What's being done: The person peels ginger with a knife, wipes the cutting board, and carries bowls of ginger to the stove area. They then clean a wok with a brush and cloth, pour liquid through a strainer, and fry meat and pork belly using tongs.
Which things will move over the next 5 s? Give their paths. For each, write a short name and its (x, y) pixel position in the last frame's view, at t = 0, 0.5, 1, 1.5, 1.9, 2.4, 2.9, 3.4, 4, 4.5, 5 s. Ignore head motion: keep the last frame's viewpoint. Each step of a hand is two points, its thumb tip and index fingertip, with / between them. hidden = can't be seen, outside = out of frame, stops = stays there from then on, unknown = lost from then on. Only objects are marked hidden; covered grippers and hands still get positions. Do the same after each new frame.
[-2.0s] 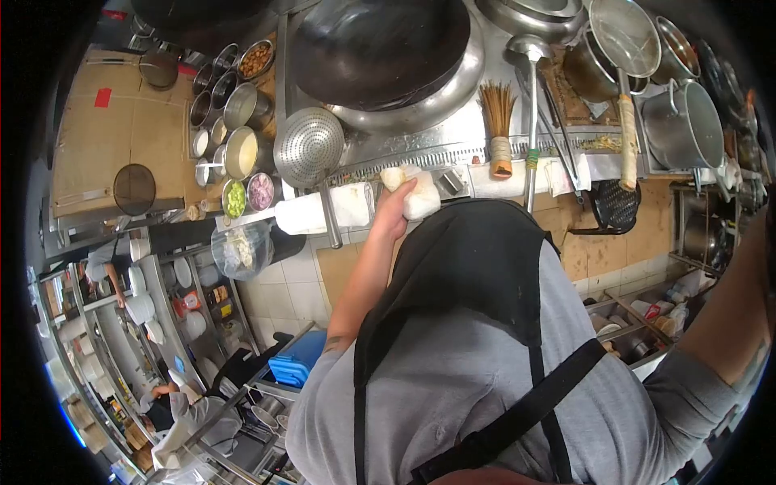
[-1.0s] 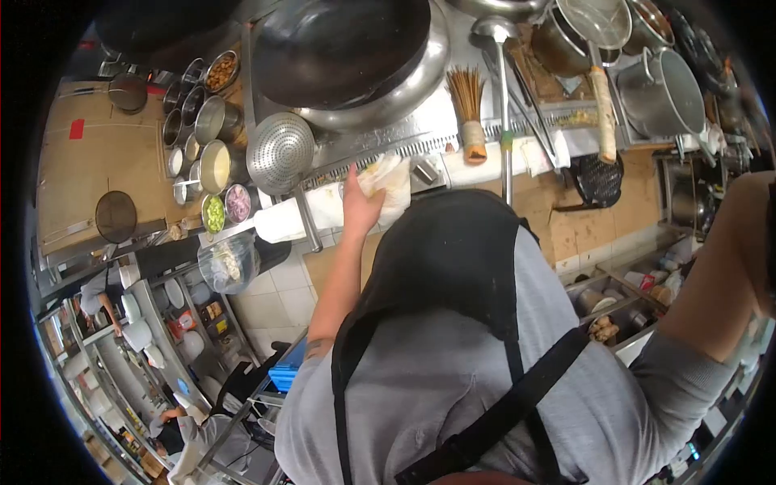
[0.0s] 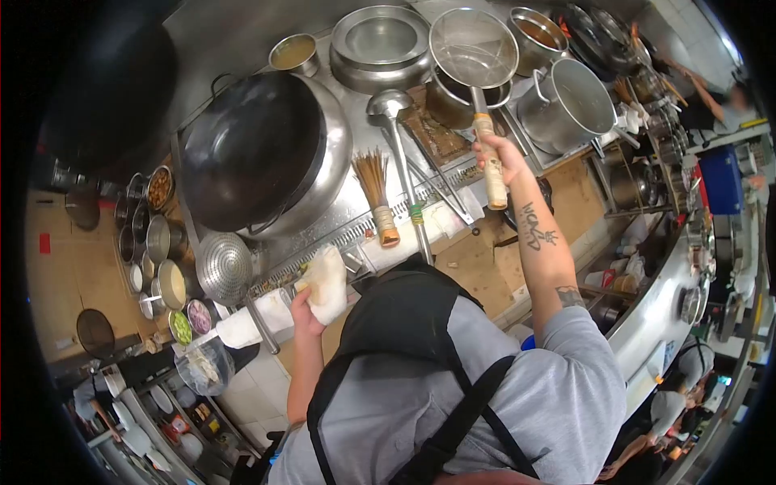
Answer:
white folded cloth: (325, 283) (432, 142) (433, 96) (435, 90) (433, 83) (433, 76) (371, 52) (153, 98) (123, 214) (121, 204) (119, 192)
mesh strainer with wrapped handle: (473, 50) (609, 18) (614, 187) (559, 188) (539, 167) (547, 156) (538, 152) (279, 135) (189, 199) (197, 201) (211, 180)
steel oil pot: (462, 95) (462, 95) (461, 85) (464, 83) (464, 88) (461, 100) (424, 71) (210, 89) (156, 209) (163, 218) (172, 201)
left hand: (310, 287)/(326, 269) (432, 129)/(435, 133) (438, 88)/(426, 87) (448, 78)/(441, 82) (444, 77)/(429, 66) (445, 73)/(438, 57) (386, 44)/(374, 27) (161, 87)/(150, 79) (123, 195)/(117, 187) (130, 197)/(129, 189) (149, 175)/(144, 169)
right hand: (488, 131)/(477, 131) (607, 145)/(593, 123) (575, 315)/(576, 302) (540, 310)/(539, 297) (531, 284)/(530, 277) (524, 266)/(525, 260) (509, 301)/(513, 286) (369, 285)/(372, 266) (264, 281)/(270, 274) (265, 281)/(270, 269) (261, 268)/(266, 257)

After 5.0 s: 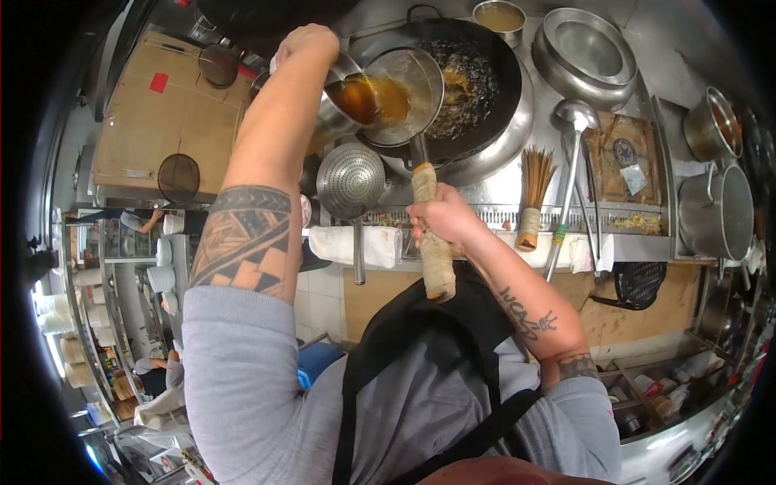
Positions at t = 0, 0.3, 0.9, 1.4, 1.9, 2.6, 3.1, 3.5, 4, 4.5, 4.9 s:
white folded cloth: (276, 63) (303, 51) (336, 44) (332, 12) (600, 4) (633, 110) (411, 76) (360, 233) (408, 173) (419, 191) (423, 162)
mesh strainer with wrapped handle: (398, 97) (398, 96) (404, 94) (472, 59) (499, 91) (550, 107) (674, 127) stops
steel oil pot: (333, 97) (339, 92) (345, 98) (376, 72) (630, 69) (652, 133) (649, 140) stops
long steel ladle: (570, 182) (570, 182) (570, 182) (570, 182) (570, 182) (570, 182) (570, 182) (570, 182) (570, 182) (577, 182) (674, 165)
left hand: (319, 61)/(315, 53) (347, 52)/(341, 46) (373, 45)/(366, 37) (317, 25)/outside (601, 15)/(591, 1) (648, 105)/(629, 90) (359, 81)/(388, 55) (340, 238)/(355, 223) (389, 157)/(411, 159) (400, 163)/(420, 166) (420, 142)/(431, 144)
right hand: (408, 209)/(418, 201) (412, 204)/(421, 196) (420, 210)/(427, 206) (500, 198)/(500, 189) (535, 220)/(535, 221) (575, 268)/(567, 257) (660, 217)/(657, 216) (674, 201)/(654, 206) (562, 258)/(571, 258) (555, 266)/(562, 258) (618, 295)/(622, 285)

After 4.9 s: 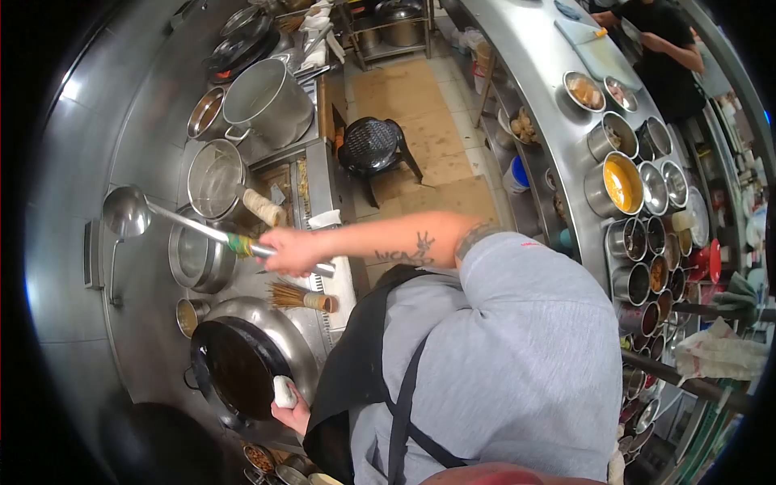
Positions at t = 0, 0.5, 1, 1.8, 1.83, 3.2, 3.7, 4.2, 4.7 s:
white folded cloth: (285, 392) (329, 377) (350, 374) (345, 378) stops
long steel ladle: (200, 228) (215, 109) (210, 116) (150, 137) (146, 146) (322, 269) (291, 280) (298, 278) (298, 278)
left hand: (270, 394)/(273, 385) (319, 382)/(315, 375) (351, 376)/(334, 382) (351, 381)/(330, 396) (350, 381)/(330, 396) (355, 380)/(349, 374) (373, 324)/(366, 314) (448, 208)/(444, 203) (459, 178)/(456, 174)
right hand: (269, 269)/(267, 265) (237, 135)/(242, 139) (213, 130)/(213, 131) (123, 147)/(125, 156) (119, 154)/(122, 165) (346, 287)/(329, 273) (365, 281)/(362, 275) (491, 139)/(483, 132) (617, 90)/(618, 89)

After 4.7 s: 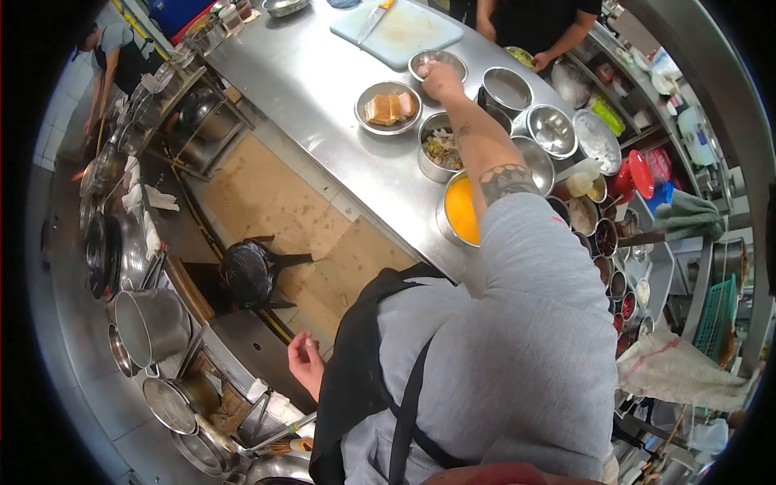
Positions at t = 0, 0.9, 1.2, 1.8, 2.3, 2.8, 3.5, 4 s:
long metal tongs: (257, 415) (257, 415) (257, 415) (257, 415) (257, 415) (257, 415) (252, 421) (245, 439)
steel bowl of raw meat: (438, 68) (438, 69) (437, 68) (438, 68) (384, 21) (309, 422) outside outside
left hand: (307, 340)/(304, 335) (318, 335)/(315, 332) (317, 337)/(314, 332) (321, 342)/(317, 338) (320, 369)/(317, 363) (327, 458)/(327, 459) outside outside
right hand: (426, 77)/(429, 73) (443, 84)/(443, 89) (446, 82)/(448, 81) (441, 74)/(441, 73) (399, 58)/(398, 56) (305, 404)/(305, 401) (264, 403)/(256, 399) (253, 432)/(243, 416)

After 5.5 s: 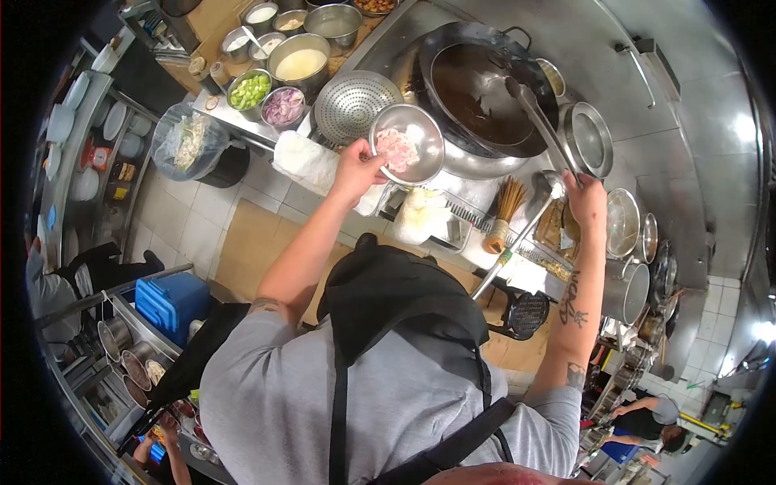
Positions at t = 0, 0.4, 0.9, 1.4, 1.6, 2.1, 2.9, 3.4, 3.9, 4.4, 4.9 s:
long metal tongs: (543, 127) (551, 139) (494, 178) (462, 188) (483, 165) (554, 132) (502, 136) (533, 114) (467, 156) (489, 148) (530, 117)
steel bowl of raw meat: (406, 144) (399, 145) (398, 146) (393, 130) (382, 132) (390, 137) (383, 138) (399, 146) (385, 134) (398, 126) (397, 136)
raw meat slice: hidden hidden hidden hidden (400, 114) (446, 106) (510, 99) (510, 99) hidden hidden hidden
raw meat slice: hidden hidden hidden hidden hidden hidden (421, 83) (500, 91) hidden hidden hidden
left hand: (386, 156)/(374, 160) (379, 157)/(367, 161) (376, 161)/(362, 164) (376, 156)/(366, 158) (369, 154)/(360, 157) (373, 155)/(364, 158) (369, 156)/(361, 159) (380, 162)/(373, 165) (371, 155)/(360, 159) (383, 144)/(373, 148) (383, 150)/(374, 154)
right hand: (567, 173)/(581, 176) (564, 186)/(579, 179) (546, 223)/(555, 204) (520, 234)/(533, 215) (537, 222)/(549, 204) (570, 167)/(583, 170) (556, 201)/(569, 184) (555, 151)/(565, 158) (525, 206)/(536, 183) (536, 201)/(550, 177) (563, 166)/(576, 160)

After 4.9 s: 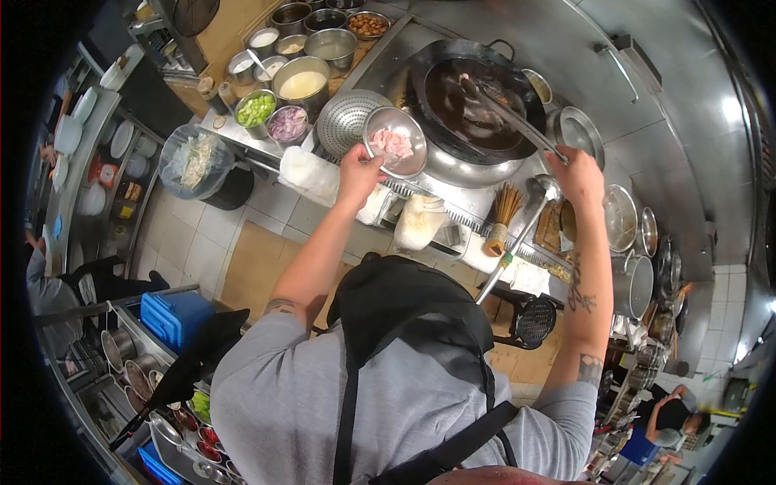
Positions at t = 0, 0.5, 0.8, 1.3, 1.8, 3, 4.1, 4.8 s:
long metal tongs: (515, 119) (511, 101) (461, 146) (477, 151) (463, 153) (491, 134) (532, 98) (503, 101)
steel bowl of raw meat: (394, 143) (389, 138) (388, 133) (386, 129) (395, 138) (395, 104) (401, 121) (374, 139)
raw meat slice: hidden hidden hidden hidden hidden (407, 109) (422, 51) (441, 89)
left hand: (382, 157)/(374, 161) (376, 153)/(367, 158) (375, 149)/(365, 153) (370, 146)/(361, 152) (374, 157)/(360, 159) (376, 124)/(369, 126) (382, 135)/(378, 137) (357, 158)/(350, 160)
right hand: (548, 156)/(560, 151) (542, 146)/(557, 135) (517, 176)/(523, 153) (524, 185)/(533, 165) (519, 186)/(527, 160) (550, 173)/(562, 156) (595, 174)/(606, 156) (529, 132)/(545, 127)

